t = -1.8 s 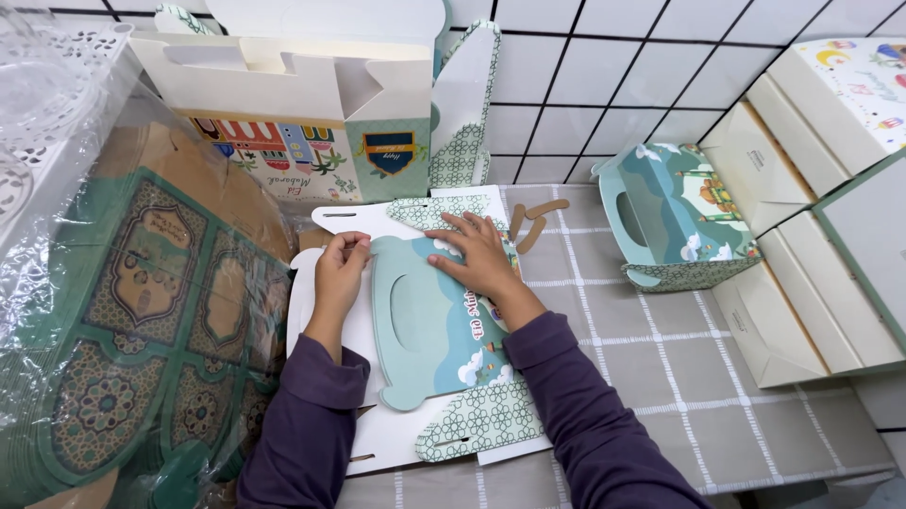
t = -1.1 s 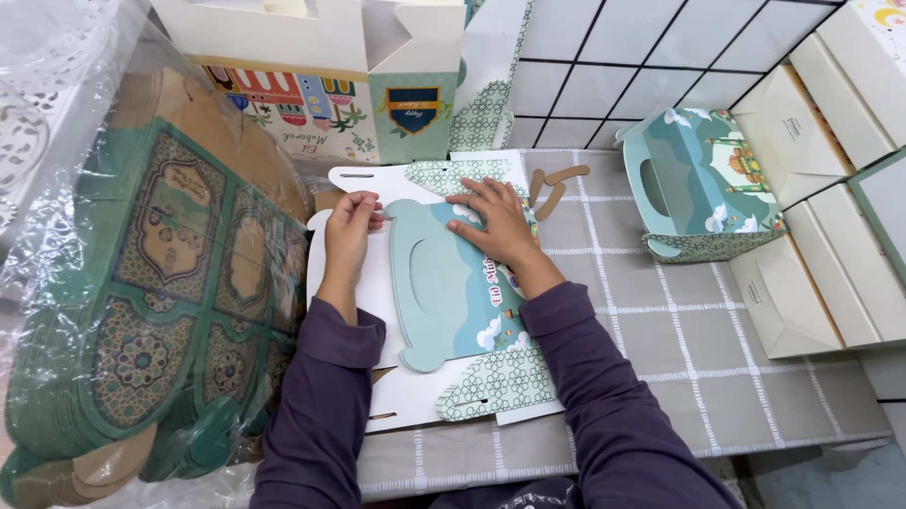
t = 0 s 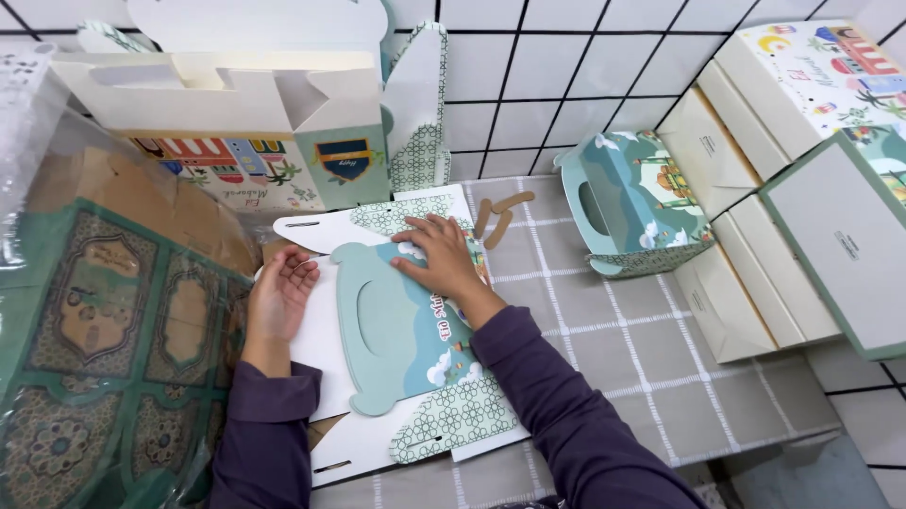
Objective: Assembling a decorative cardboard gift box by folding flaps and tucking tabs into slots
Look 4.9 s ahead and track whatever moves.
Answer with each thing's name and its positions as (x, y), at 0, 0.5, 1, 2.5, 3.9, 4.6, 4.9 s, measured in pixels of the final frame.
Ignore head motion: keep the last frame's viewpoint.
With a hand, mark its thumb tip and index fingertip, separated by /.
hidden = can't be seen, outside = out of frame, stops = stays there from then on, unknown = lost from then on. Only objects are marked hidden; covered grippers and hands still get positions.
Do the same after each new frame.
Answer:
teal Eid Mubarak gift box blank: (399, 328) (399, 328) (399, 328) (393, 315) (519, 294) stops
left hand: (277, 255)/(295, 248) (365, 275)/(331, 241) (364, 273)/(341, 244) (339, 256)/(339, 241) (347, 266)/(337, 248) stops
right hand: (394, 263)/(393, 240) (390, 265)/(391, 244) (392, 264)/(393, 243) (342, 363)/(331, 331) (602, 234)/(585, 253) (607, 284)/(616, 249) (633, 296)/(626, 249)

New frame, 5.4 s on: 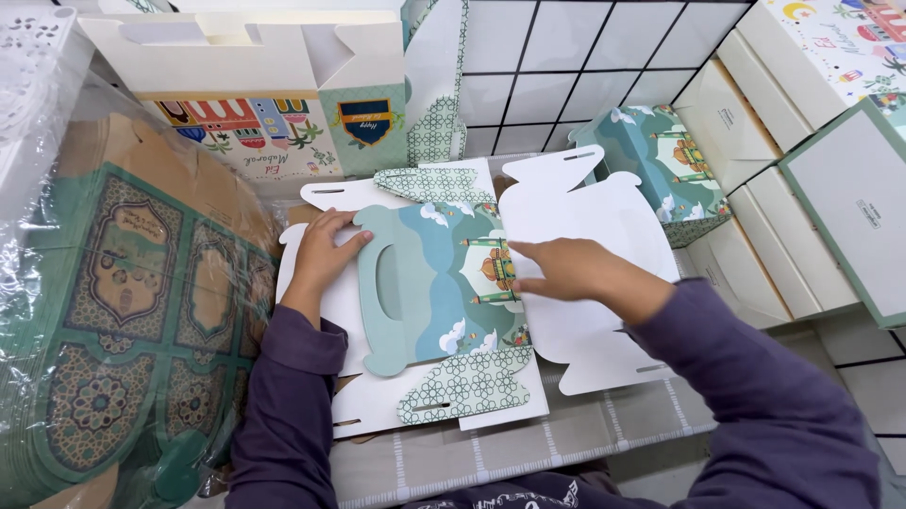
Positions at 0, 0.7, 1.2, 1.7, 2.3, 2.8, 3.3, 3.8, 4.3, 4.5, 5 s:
teal Eid Mubarak gift box blank: (559, 290) (559, 290) (559, 290) (557, 283) (510, 285) (452, 284) (456, 277) (470, 268) (673, 221) (784, 199) (441, 236)
folded teal box blanks with mosque print: (429, 287) (430, 284) (423, 274) (415, 279) (380, 275) (358, 284) (359, 286) (362, 278) (385, 279) (403, 295) (429, 416)
left hand: (371, 230)/(359, 214) (376, 223)/(358, 191) (529, 329)/(529, 283) (520, 328)/(505, 285) (421, 320)/(424, 265) (378, 337)/(388, 274) (388, 337)/(392, 278) (402, 304)/(382, 265) (459, 301)/(429, 268) (469, 300)/(479, 256) (222, 188)/(282, 151)
right hand: (512, 284)/(515, 246) (495, 231)/(497, 222) (510, 220)/(510, 204) (650, 252)/(678, 242) (685, 275)/(630, 250) (476, 296)/(464, 271) (498, 286)/(522, 239) (537, 256)/(535, 246) (775, 261)/(806, 232) outside (548, 243)/(549, 221)

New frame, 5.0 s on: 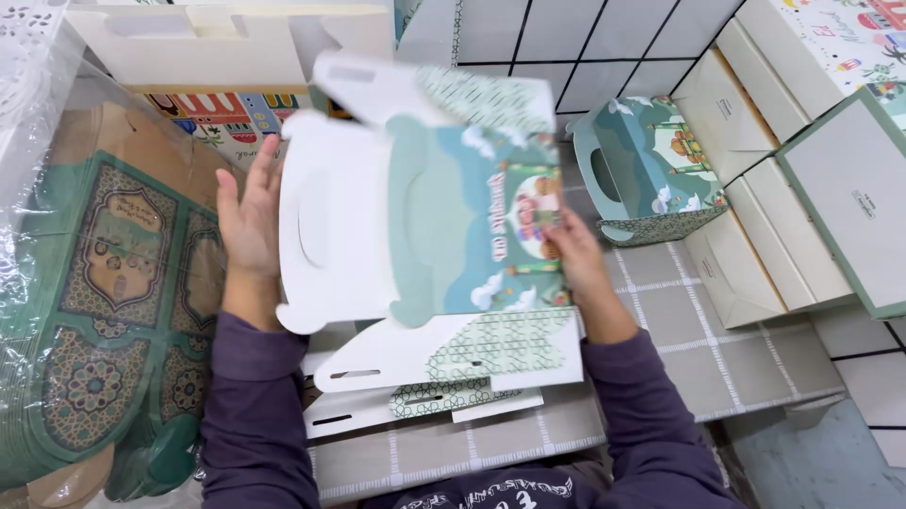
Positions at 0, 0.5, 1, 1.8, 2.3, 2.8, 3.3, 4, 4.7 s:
teal Eid Mubarak gift box blank: (439, 226) (435, 255) (425, 271) (425, 272) (424, 272) (422, 286) (414, 291) stops
left hand: (217, 174)/(279, 138) (355, 242)/(329, 209) (342, 253)/(323, 231) (341, 264)/(317, 215) (333, 279)/(319, 240) (346, 269)/(325, 217) (388, 184)/(346, 142) (376, 185)/(343, 152) (368, 186)/(363, 176)
right hand: (546, 234)/(548, 212) (475, 247)/(498, 193) (425, 315)/(415, 255) (423, 316)/(413, 257) (413, 302)/(398, 253) (435, 331)/(417, 286) (383, 185)/(388, 145) (379, 187)/(400, 148) (404, 183)/(397, 172)

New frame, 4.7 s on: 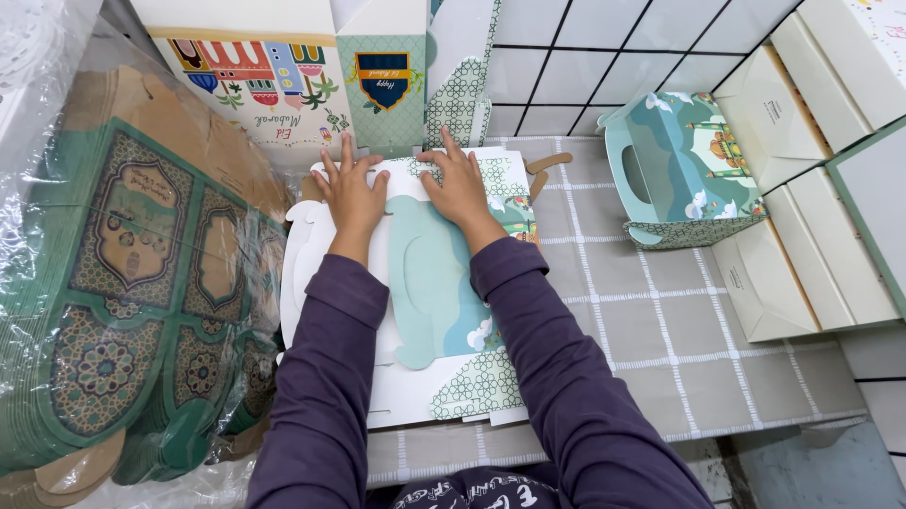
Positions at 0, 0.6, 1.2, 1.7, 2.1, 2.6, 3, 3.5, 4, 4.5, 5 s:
teal Eid Mubarak gift box blank: (425, 286) (427, 280) (473, 282) (511, 280) (513, 283) (491, 286) stops
left hand: (385, 174)/(380, 162) (378, 173)/(384, 162) (377, 171)/(383, 168) (416, 181)/(385, 167) (417, 181)/(384, 166) (411, 178)/(380, 161) (401, 176)/(377, 161) (371, 168)/(364, 157) (406, 188)/(374, 148) (425, 228)/(412, 191) (436, 424)/(455, 302)
right hand: (423, 173)/(416, 160) (395, 186)/(403, 190) (540, 76)/(544, 110) (719, 108)/(705, 80) (693, 82)/(685, 39) (425, 176)/(435, 148) (421, 187)/(431, 159) (428, 184)/(419, 170) (412, 206)/(416, 172) (413, 199)/(432, 157) (421, 188)/(437, 157)

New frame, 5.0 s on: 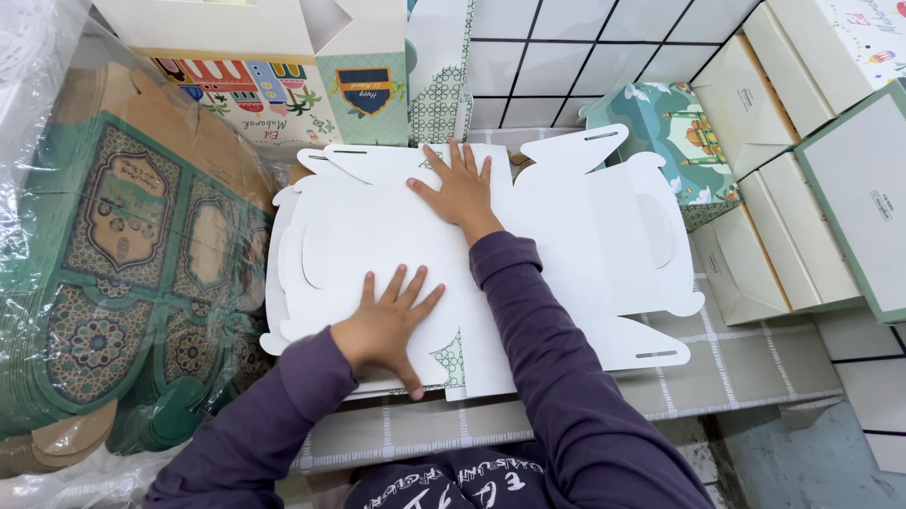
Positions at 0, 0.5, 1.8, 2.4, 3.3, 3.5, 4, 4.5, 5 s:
left hand: (421, 404)/(441, 288) (408, 349)/(431, 299) (359, 197)/(344, 159) (410, 194)/(411, 161) (375, 179)/(359, 143) (373, 178)/(358, 143) (368, 171)/(357, 143) (359, 165)/(357, 149) (370, 173)/(364, 151)
right hand: (408, 178)/(424, 148) (444, 134)/(442, 127) (420, 151)/(414, 171) (492, 142)/(464, 136) (441, 142)/(448, 135) (447, 133)/(454, 126) (471, 144)/(466, 117) (466, 138)/(469, 130) (473, 143)/(474, 131)

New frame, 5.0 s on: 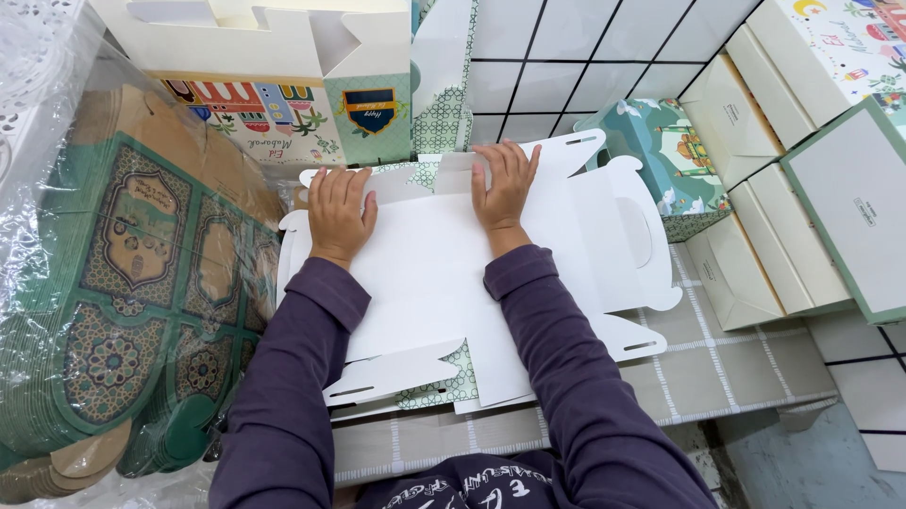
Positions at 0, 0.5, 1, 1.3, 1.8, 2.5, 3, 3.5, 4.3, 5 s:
teal Eid Mubarak gift box blank: (476, 269) (479, 266) (479, 264) (480, 260) (482, 260) (469, 244) (467, 223) (461, 215) (468, 203) (469, 200)
left hand: (374, 192)/(368, 171) (381, 196)/(367, 167) (377, 189)/(363, 166) (375, 186)/(359, 167) (374, 185)/(361, 171) (360, 178)/(347, 169) (354, 216)/(342, 190) (348, 308)/(352, 305) (415, 224)/(427, 226) (408, 269)/(400, 262)
right hand: (475, 161)/(475, 150) (486, 172)/(493, 146) (522, 140)/(533, 136) (543, 154)/(553, 158) (529, 174)/(543, 144) (513, 366)/(486, 308) (506, 278)/(527, 236) (486, 267)/(505, 230) (472, 266)/(486, 240) (488, 236)/(495, 228)

